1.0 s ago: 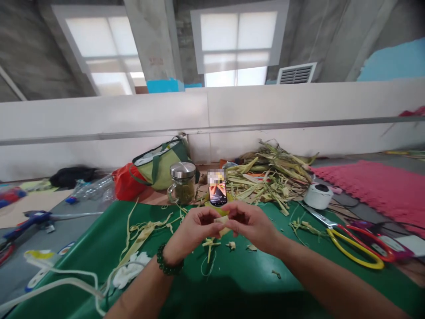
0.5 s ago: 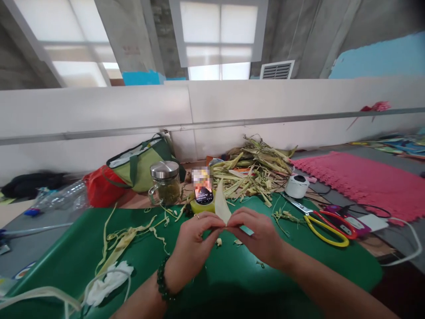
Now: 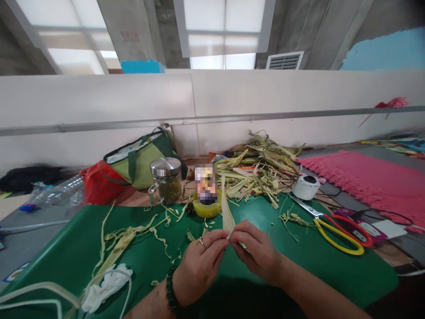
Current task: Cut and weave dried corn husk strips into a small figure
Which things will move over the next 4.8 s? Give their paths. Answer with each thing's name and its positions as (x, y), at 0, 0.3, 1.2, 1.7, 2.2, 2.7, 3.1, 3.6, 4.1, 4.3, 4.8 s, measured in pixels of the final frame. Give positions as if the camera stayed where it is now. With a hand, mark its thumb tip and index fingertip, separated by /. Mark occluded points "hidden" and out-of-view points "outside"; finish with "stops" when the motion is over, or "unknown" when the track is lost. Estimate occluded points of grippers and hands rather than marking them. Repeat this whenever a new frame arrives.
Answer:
pale tapered corn husk strip: (227, 215) (233, 220) (242, 247) (237, 245) (238, 247) (235, 244) (237, 245) (236, 245) (236, 246) (234, 245) (231, 243)
left hand: (222, 247)/(233, 241) (191, 242)/(202, 238) (233, 284)/(241, 278) (234, 273)/(239, 283) (233, 273)/(238, 278) (233, 278)/(238, 277) (230, 279)/(237, 280) (232, 276)/(234, 287) (232, 282)/(235, 290) (233, 283)/(236, 287) (230, 277)/(236, 284)
right hand: (233, 242)/(228, 245) (261, 204)/(259, 206) (242, 275)/(240, 280) (247, 275)/(239, 258) (244, 277)/(243, 287) stops

